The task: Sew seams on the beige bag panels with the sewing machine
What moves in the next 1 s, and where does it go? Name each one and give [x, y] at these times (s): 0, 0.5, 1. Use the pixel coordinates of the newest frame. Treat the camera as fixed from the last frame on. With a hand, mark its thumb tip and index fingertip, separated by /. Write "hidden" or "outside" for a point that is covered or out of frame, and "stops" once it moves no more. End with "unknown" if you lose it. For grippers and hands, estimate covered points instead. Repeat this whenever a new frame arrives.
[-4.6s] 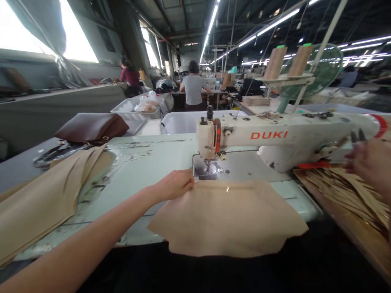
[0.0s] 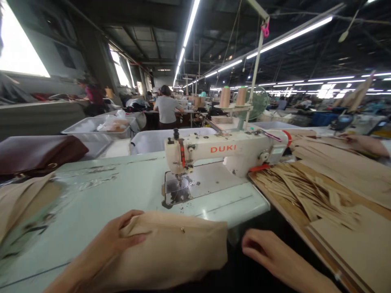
beige bag panel with zipper: [168, 248] [168, 251] [159, 292]
left hand: [148, 231]/[149, 220] [130, 238]/[130, 230] [185, 281]/[192, 288]
right hand: [245, 249]/[246, 255] [207, 220]/[213, 230] [209, 267]/[196, 270]

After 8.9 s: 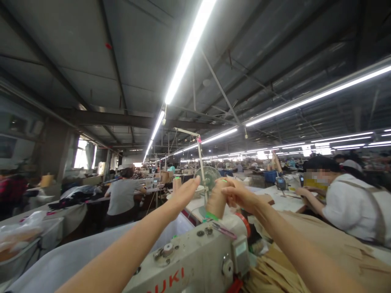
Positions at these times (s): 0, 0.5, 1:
beige thread cone: [217, 199] [236, 224] [240, 220]
left hand: [201, 178]/[202, 183] [225, 189]/[219, 196] [224, 200]/[220, 210]
right hand: [222, 190]/[217, 185] [240, 212]/[235, 205] [244, 199]/[238, 195]

